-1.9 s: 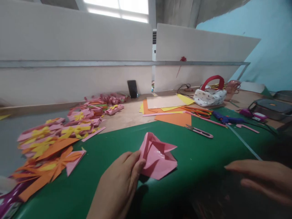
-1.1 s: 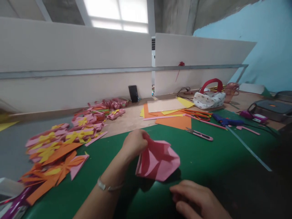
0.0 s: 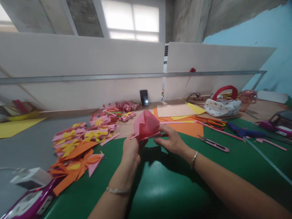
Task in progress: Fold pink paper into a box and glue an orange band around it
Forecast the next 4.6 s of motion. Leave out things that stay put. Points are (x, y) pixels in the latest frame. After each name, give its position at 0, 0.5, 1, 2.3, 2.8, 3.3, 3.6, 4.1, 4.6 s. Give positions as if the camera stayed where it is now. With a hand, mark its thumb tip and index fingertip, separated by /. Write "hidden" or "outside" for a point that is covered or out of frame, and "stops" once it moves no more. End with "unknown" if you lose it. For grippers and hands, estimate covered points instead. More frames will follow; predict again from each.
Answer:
folded pink paper box: (146, 126) (156, 119) (156, 120) (159, 133) (161, 143) (164, 151) (162, 155) (163, 149) (163, 150)
left hand: (145, 135)/(143, 130) (151, 132)/(145, 128) (154, 133)/(154, 129) (159, 134)/(158, 131) (158, 135)/(158, 135) (163, 136)/(161, 140) (162, 137)/(159, 140) (163, 150)/(162, 136) (159, 151)/(159, 142)
right hand: (157, 139)/(153, 135) (165, 126)/(165, 126) (164, 126)/(164, 125) (163, 128)/(161, 129) (160, 133)/(161, 135) (160, 133)/(161, 138) (158, 135)/(160, 139) (161, 129)/(164, 134) (158, 139)/(160, 138)

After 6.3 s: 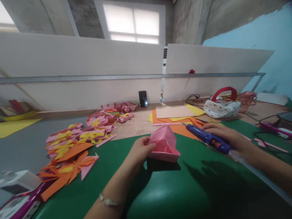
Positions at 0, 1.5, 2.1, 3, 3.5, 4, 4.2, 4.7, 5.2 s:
folded pink paper box: (164, 145) (167, 142) (170, 146) (171, 153) (170, 156) (169, 156) (169, 157) (160, 150) (162, 152)
blue hot glue gun: hidden (184, 153) (194, 125) (181, 126) (181, 129) (185, 131) (185, 132) (187, 152) (188, 153)
left hand: (158, 145)/(159, 142) (163, 146)/(165, 143) (165, 147)/(165, 141) (167, 155)/(168, 156) (160, 162)/(166, 162) (169, 162)/(172, 156) (169, 153)/(172, 153) (164, 152)/(167, 145) (165, 157)/(170, 151)

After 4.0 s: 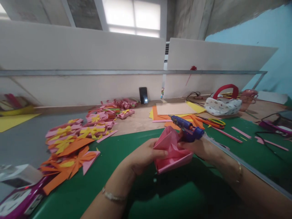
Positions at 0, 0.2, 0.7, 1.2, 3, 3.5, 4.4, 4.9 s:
folded pink paper box: (171, 151) (171, 152) (162, 146) (164, 148) (169, 150) (178, 156) (179, 159) (169, 152)
blue hot glue gun: (188, 128) (186, 128) (187, 150) (185, 151) (217, 156) (189, 136) (189, 137) (221, 124)
left hand: (171, 157)/(174, 151) (172, 149)/(174, 149) (166, 148)/(169, 141) (167, 152)/(172, 147) (166, 158)/(171, 152) (171, 164)/(177, 158) (173, 166)/(178, 160) (169, 152)/(170, 150)
right hand: (178, 143)/(179, 139) (179, 140)/(180, 137) (186, 158)/(194, 158) (190, 155)/(193, 156) (201, 158)/(210, 157) (182, 150)/(188, 148) (181, 151)/(187, 143) (221, 130)/(216, 125)

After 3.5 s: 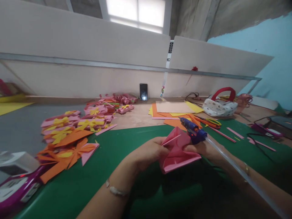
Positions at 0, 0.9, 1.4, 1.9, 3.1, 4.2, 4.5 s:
folded pink paper box: (178, 151) (179, 154) (169, 147) (168, 146) (161, 131) (168, 136) (169, 136)
blue hot glue gun: (193, 130) (191, 132) (217, 124) (219, 132) stops
left hand: (171, 158)/(177, 152) (173, 159)/(178, 154) (170, 146)/(170, 145) (169, 145)/(171, 144) (165, 144)/(162, 123) (161, 122)/(164, 129) (164, 123)/(165, 129)
right hand: (182, 145)/(187, 144) (181, 146)/(187, 140) (218, 130)/(213, 125) (207, 131)/(197, 122) (164, 128)/(160, 121) (169, 122)/(163, 121) (168, 123)/(164, 121)

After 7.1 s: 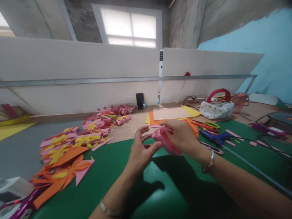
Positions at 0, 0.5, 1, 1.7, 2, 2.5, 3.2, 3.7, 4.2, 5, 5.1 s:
folded pink paper box: (166, 140) (166, 146) (167, 149) (170, 142) (168, 142) (169, 141) (168, 141) (169, 141) (168, 139) stops
blue hot glue gun: (214, 137) (214, 137) (214, 137) (214, 137) (214, 137) (214, 137) (207, 158) (197, 156) (198, 155) (219, 162) (238, 149)
left hand: (161, 139)/(151, 129) (164, 150)/(157, 138) (163, 150)/(159, 144) (160, 147)/(159, 144) (158, 147)/(157, 145) (157, 146)/(160, 143) (157, 146)/(162, 145) (159, 146)/(164, 146) (159, 145)/(164, 147) (157, 146)/(163, 145) (157, 145)/(162, 145)
right hand: (168, 131)/(159, 127) (165, 132)/(157, 129) (162, 137)/(157, 135) (215, 142)/(209, 143) (198, 142)/(189, 142) (225, 139)/(213, 131) (200, 170)/(201, 172) (193, 169)/(198, 173) (194, 163)/(198, 167) (207, 168)/(207, 167) (218, 154)/(216, 150)

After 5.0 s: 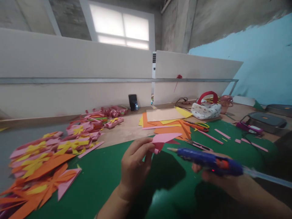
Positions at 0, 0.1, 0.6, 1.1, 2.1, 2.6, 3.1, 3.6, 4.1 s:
folded pink paper box: (162, 141) (162, 140) (158, 139) (159, 141) (161, 147) (158, 148) (156, 150) (158, 151) (159, 152)
blue hot glue gun: (210, 161) (225, 147) (210, 141) (214, 142) stops
left hand: (151, 148)/(157, 147) (151, 148)/(156, 147) (148, 146)/(151, 144) (149, 147)/(153, 146) (154, 146)/(154, 145) (153, 146)/(155, 145) (153, 147)/(155, 148) (155, 147)/(157, 149) (156, 148)/(158, 149)
right hand: (199, 167)/(199, 167) (209, 153)/(207, 150) (223, 139)/(209, 136) (172, 138)/(165, 126) (161, 147)/(160, 146) (159, 147)/(160, 148) (158, 148)/(160, 152) (161, 147)/(164, 152) (162, 147)/(165, 152)

